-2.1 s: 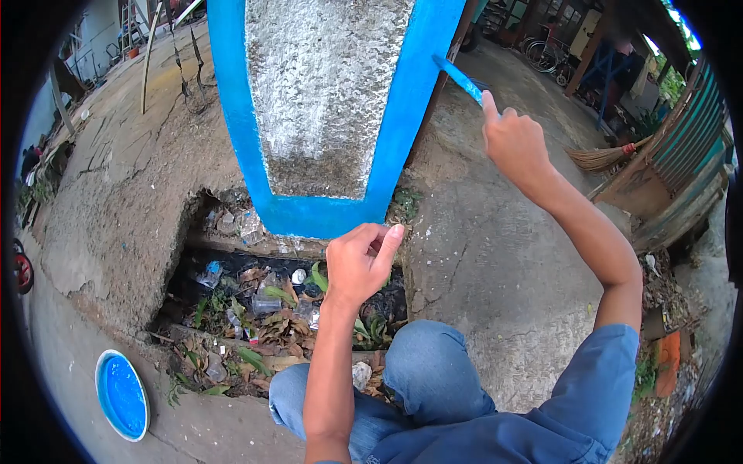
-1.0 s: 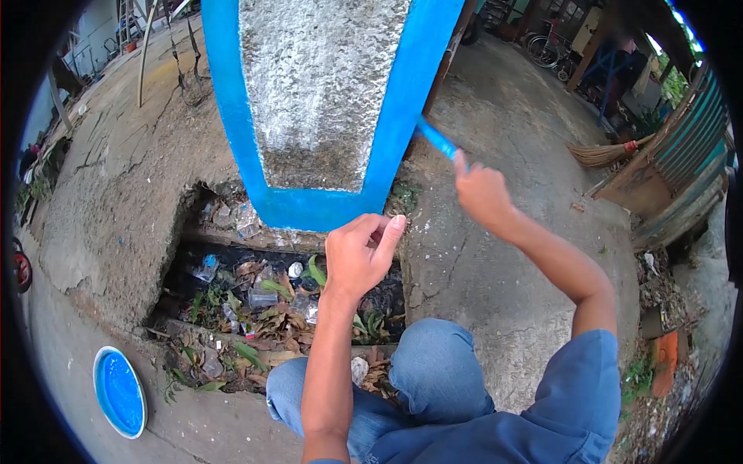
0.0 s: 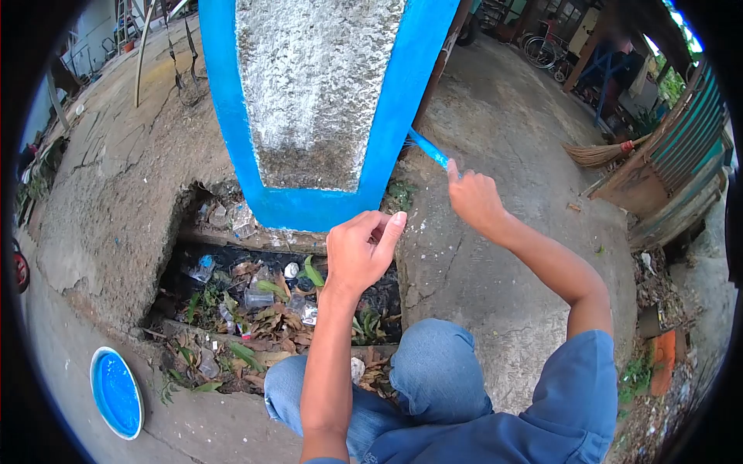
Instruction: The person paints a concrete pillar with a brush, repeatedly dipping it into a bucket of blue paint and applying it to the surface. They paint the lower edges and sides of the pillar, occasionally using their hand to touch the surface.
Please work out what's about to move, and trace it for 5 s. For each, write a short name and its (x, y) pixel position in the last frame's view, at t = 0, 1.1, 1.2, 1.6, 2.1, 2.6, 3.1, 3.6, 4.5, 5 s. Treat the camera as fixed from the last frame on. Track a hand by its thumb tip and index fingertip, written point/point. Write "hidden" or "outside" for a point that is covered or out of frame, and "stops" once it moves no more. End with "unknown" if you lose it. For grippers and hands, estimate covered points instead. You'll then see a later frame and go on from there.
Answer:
blue paintbrush: (432, 151) (413, 183) (408, 187) (419, 160) (403, 194) (414, 178) (402, 200) (403, 199) (398, 199) (393, 228)
left hand: (400, 216)/(389, 227) (401, 216)/(390, 227) (401, 217)/(390, 228) (400, 217)/(388, 228) (407, 221)/(394, 232) (410, 222)/(396, 232) (413, 222)/(399, 233) (411, 223)/(398, 233) (410, 221)/(396, 232) (413, 228)/(400, 237)
right hand: (460, 187)/(458, 160) (436, 206)/(437, 189) (431, 208)/(431, 192) (443, 196)/(441, 171) (422, 225)/(421, 204) (437, 210)/(435, 188) (420, 227)/(419, 207) (420, 224)/(419, 206) (413, 224)/(416, 209) (396, 247)/(394, 252)

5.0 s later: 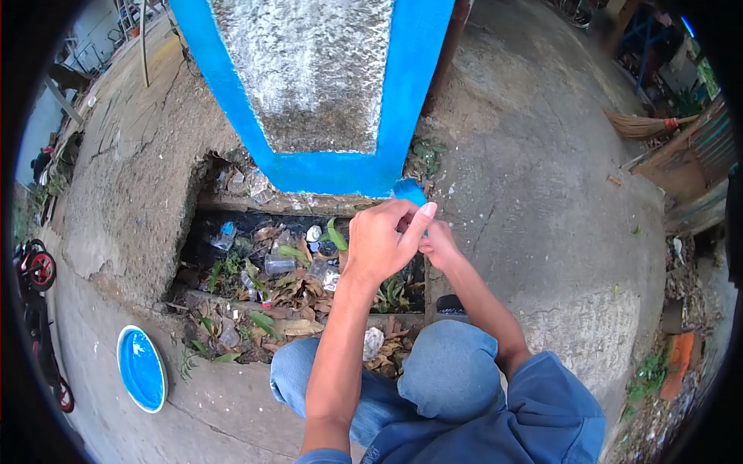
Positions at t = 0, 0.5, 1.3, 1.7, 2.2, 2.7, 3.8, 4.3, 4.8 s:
blue paintbrush: (414, 196) (412, 160) (407, 164) (398, 187) (396, 200) (418, 142) (407, 96) (422, 56) (442, 5)
left hand: (428, 208)/(414, 216) (435, 215)/(423, 220) (438, 210)/(424, 215) (439, 213)/(425, 216) (439, 216)/(424, 218) (381, 198)/(388, 214) (354, 216)/(356, 225) (345, 204)/(350, 215) (353, 203)/(355, 217)
right hand: (418, 218)/(415, 223) (418, 187)/(409, 190) (413, 194)/(405, 197) (400, 202)/(398, 208) (395, 211)/(390, 221) (423, 161)/(414, 169) (444, 116)/(451, 115) unknown

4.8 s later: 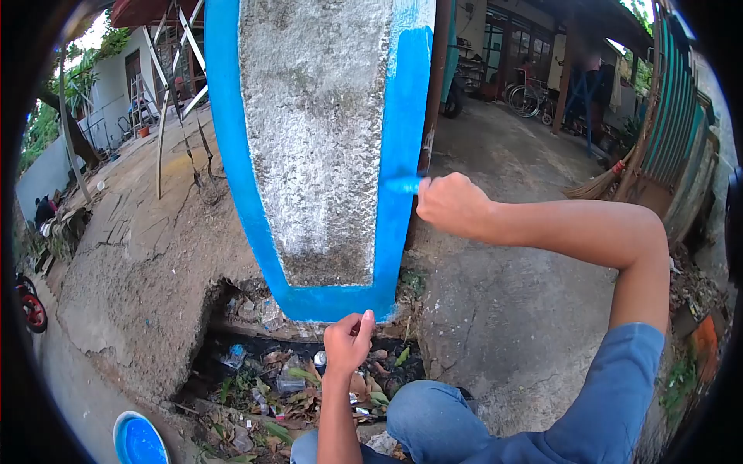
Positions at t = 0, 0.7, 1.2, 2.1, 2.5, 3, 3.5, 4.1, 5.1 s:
blue paintbrush: (409, 186) (425, 58) (391, 173) (321, 417) (313, 424) (306, 431) (237, 448) (184, 453) (144, 451)
left hand: (368, 314)/(368, 324) (363, 314)/(361, 321) (359, 350)/(354, 357) (457, 370)/(440, 364) (476, 348)/(462, 340) (230, 408)/(256, 412) (142, 438)/(162, 436) (120, 446)/(119, 441) unknown
right hand: (441, 204)/(444, 203) (457, 89)/(458, 83) (372, 340)/(376, 336) (347, 416)/(330, 417) (360, 409)/(364, 394) (310, 438)/(316, 433) (286, 402)/(298, 398) (179, 448)/(193, 449) (135, 446)/(137, 440)

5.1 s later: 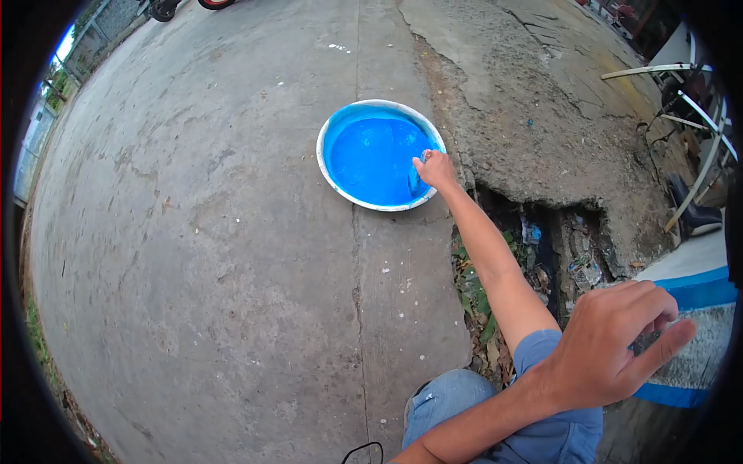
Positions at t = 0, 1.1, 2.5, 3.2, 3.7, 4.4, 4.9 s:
blue paintbrush: (416, 174) (454, 152) hidden hidden hidden hidden hidden
left hand: (684, 329)/(664, 318) (692, 379)/(688, 363) unknown
right hand: (416, 160)/(424, 160) (480, 167)/(469, 178) unknown

